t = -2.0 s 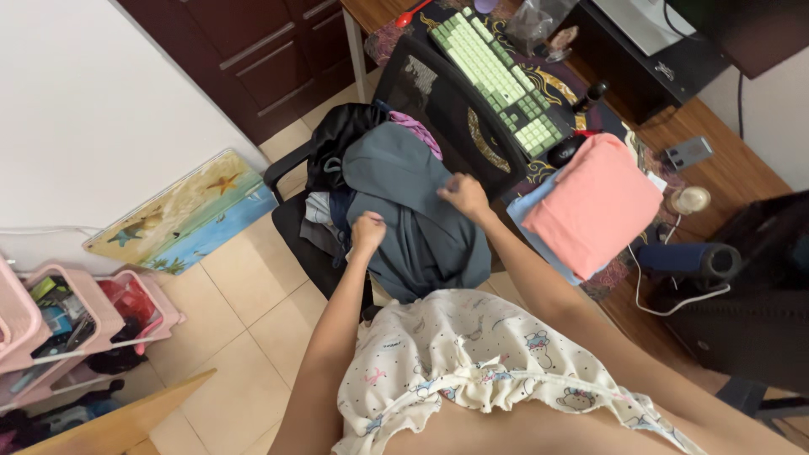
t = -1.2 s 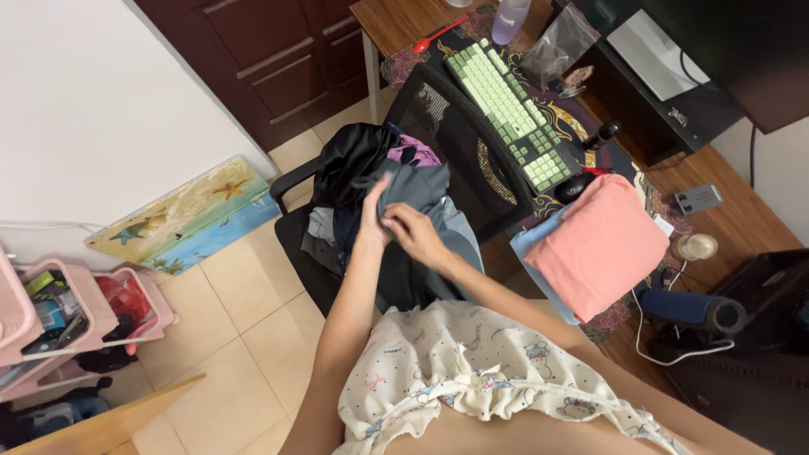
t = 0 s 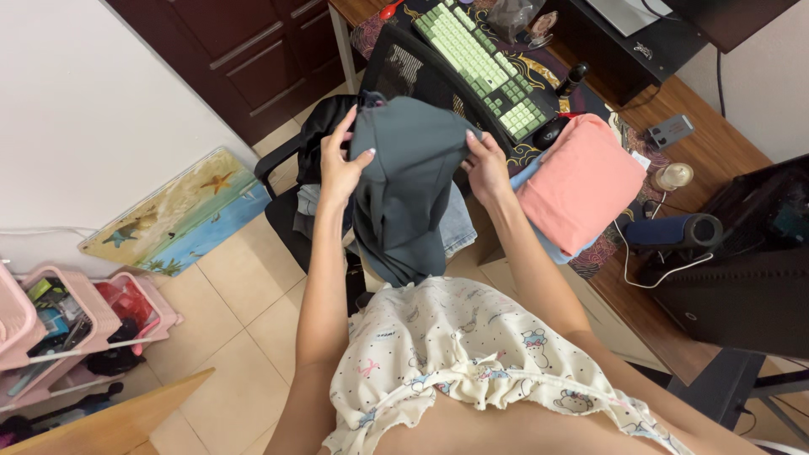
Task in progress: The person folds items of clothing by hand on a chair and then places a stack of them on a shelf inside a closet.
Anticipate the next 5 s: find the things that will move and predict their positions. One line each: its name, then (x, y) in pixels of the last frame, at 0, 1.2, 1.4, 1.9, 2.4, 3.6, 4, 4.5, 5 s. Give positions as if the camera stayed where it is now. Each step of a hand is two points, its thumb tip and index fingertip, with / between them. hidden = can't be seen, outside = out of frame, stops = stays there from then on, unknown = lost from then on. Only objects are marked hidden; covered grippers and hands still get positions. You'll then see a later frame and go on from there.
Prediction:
gray-green skirt: (407, 183) (414, 204) (402, 197) (410, 124) (403, 172) (401, 209) (402, 196) (421, 202) (404, 161)
left hand: (373, 156)/(357, 113) (382, 188)/(373, 181) (358, 153)/(354, 150) (336, 72)/(323, 63) (374, 120)/(389, 121) (397, 141)/(393, 135) (371, 156)/(356, 135) (374, 161)/(382, 180) (342, 138)/(357, 137)
right hand: (469, 135)/(467, 140) (441, 180)/(449, 187) (457, 135)/(464, 141) (469, 36)/(473, 39) (441, 133)/(438, 115) (429, 162)/(427, 160) (464, 130)/(471, 127) (449, 128)/(456, 99) (470, 122)/(451, 117)

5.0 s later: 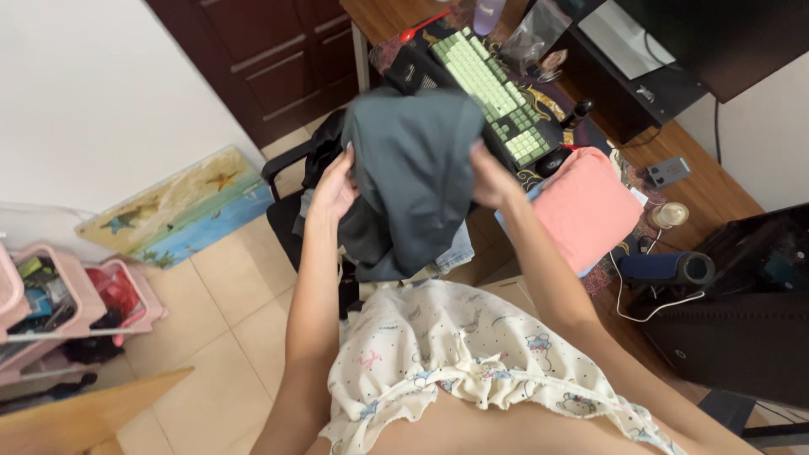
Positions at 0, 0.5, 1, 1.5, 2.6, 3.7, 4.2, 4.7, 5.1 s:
gray-green skirt: (411, 177) (402, 194) (387, 172) (376, 171) (388, 150) (440, 171) (599, 157) (730, 120) (608, 194)
left hand: (353, 150)/(368, 151) (363, 181)/(353, 176) (337, 114)/(332, 106) (303, 136)/(297, 89) (279, 87)/(277, 84) (470, 108)/(460, 108) (604, 105)/(617, 73) (690, 88)/(722, 63) (570, 198)/(574, 189)
right hand: (476, 144)/(458, 139) (452, 143)/(444, 145) (466, 146)/(454, 130) (459, 115)/(456, 117) (491, 86)/(491, 87) (480, 181)/(499, 139) unknown

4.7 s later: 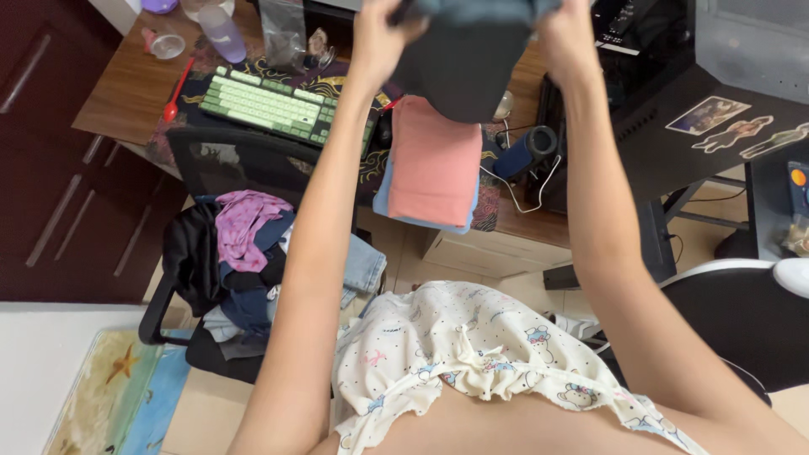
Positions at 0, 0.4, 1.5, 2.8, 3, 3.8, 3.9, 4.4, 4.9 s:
gray-green skirt: (470, 51) (441, 157) (441, 100) (433, 165) (439, 156) stops
purple dotted garment: (247, 225) (247, 225) (247, 225) (247, 225) (247, 225) (232, 216) (256, 220) (238, 240) (238, 277)
left hand: (422, 44)/(429, 10) (413, 178)/(413, 166) (414, 109)/(403, 121) (340, 199)/(332, 191) (266, 254)/(255, 253) (241, 235)/(238, 230) (267, 240)/(262, 236) (212, 273)/(218, 261) (153, 290)/(159, 291)
right hand: (525, 29)/(516, 11) (481, 184)/(472, 167) (465, 72)/(457, 74) (413, 148)/(421, 119) (366, 147)/(368, 126) (283, 220)/(281, 227) (282, 209)/(272, 226) (232, 222)/(219, 230) (279, 248)/(273, 244)

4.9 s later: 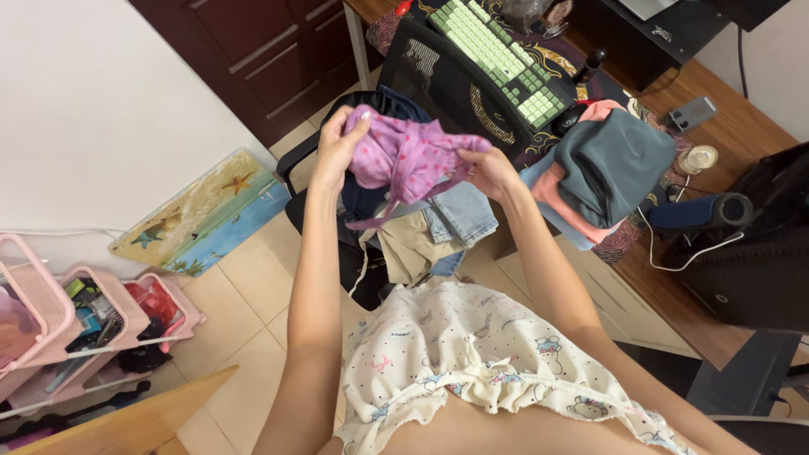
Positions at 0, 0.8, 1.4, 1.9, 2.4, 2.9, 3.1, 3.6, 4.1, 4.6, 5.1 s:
purple dotted garment: (407, 157) (431, 158) (442, 134) (413, 128) (476, 155) (382, 165) (402, 160) (422, 226) (431, 163) (410, 140) (415, 127)
black satin garment: (354, 104) (354, 104) (354, 104) (354, 104) (354, 104) (354, 104) (354, 104) (354, 104) (354, 104) (338, 115) (357, 107)
left hand: (370, 119)/(369, 123) (401, 144)/(392, 136) (410, 110)/(427, 114) (351, 95)/(339, 84) (438, 133)/(436, 122) (408, 99)/(409, 103) (403, 102)/(410, 100) (431, 194)/(432, 195) (355, 171)/(346, 162) (336, 156)/(327, 132) (347, 129)/(348, 121)
right hand: (461, 151)/(455, 145) (455, 120)/(454, 115) (467, 43)/(456, 40) (510, 111)/(503, 104) (484, 100)/(465, 89) (463, 103)/(457, 109) (439, 143)/(429, 150) (430, 213)/(422, 204) (458, 118)/(463, 99) (432, 135)/(426, 128) (397, 118)/(385, 139)

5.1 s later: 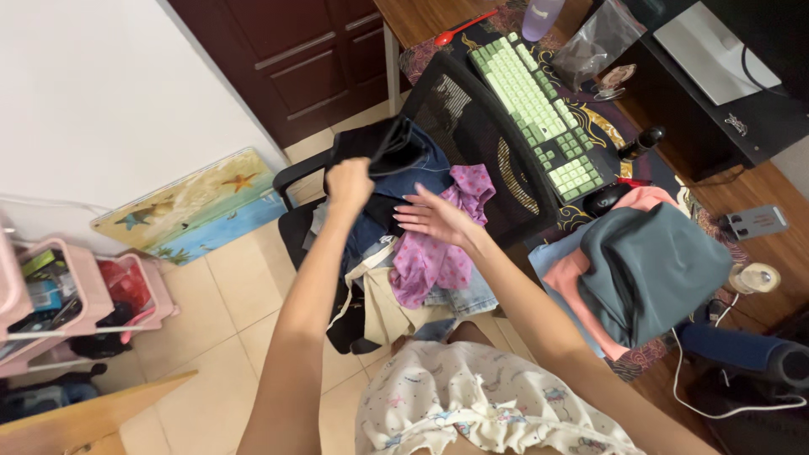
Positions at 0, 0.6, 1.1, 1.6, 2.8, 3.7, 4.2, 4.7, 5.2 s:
black satin garment: (379, 149) (379, 246) (399, 355) (481, 406) outside outside outside outside outside
left hand: (363, 179)/(366, 170) (380, 244)/(376, 247) (383, 275)/(394, 270) (407, 288)/(382, 252) outside outside outside outside/(653, 445) outside
right hand: (423, 185)/(404, 199) (421, 238)/(415, 240) (462, 276)/(458, 275) (556, 250)/(542, 224) outside outside outside outside outside

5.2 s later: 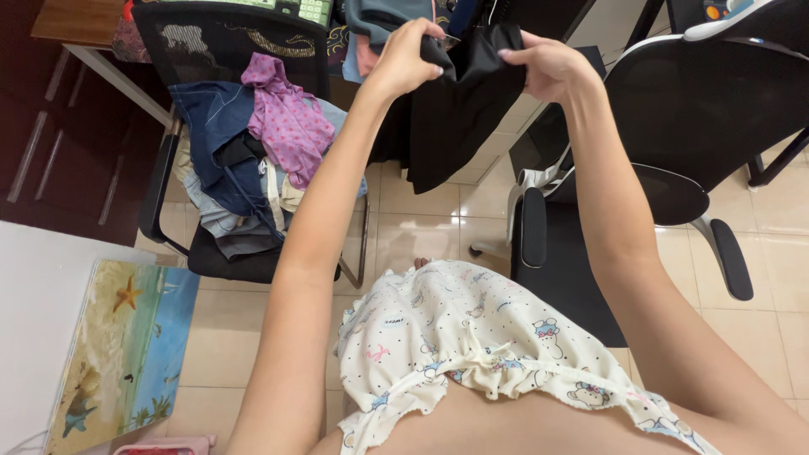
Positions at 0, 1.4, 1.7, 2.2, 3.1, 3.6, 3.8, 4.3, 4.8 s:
black satin garment: (465, 101) (450, 151) (461, 142) (463, 142) (438, 129) (470, 165) (444, 183) (407, 159) (411, 39)
left hand: (438, 69)/(436, 38) (439, 124)/(438, 89) (452, 83)/(449, 68) (485, 77)/(483, 66) (365, 182)/(393, 181) (404, 183)/(417, 188) (407, 154)/(436, 158) (386, 145)/(398, 144) (374, 21)/outside
right hand: (507, 58)/(505, 33) (468, 119)/(495, 98) (480, 97)/(511, 80) (481, 98)/(504, 96) (469, 51)/(462, 73) (509, 92)/(518, 96) (438, 142)/(438, 129) (442, 134)/(448, 121) (448, 45)/(444, 35)

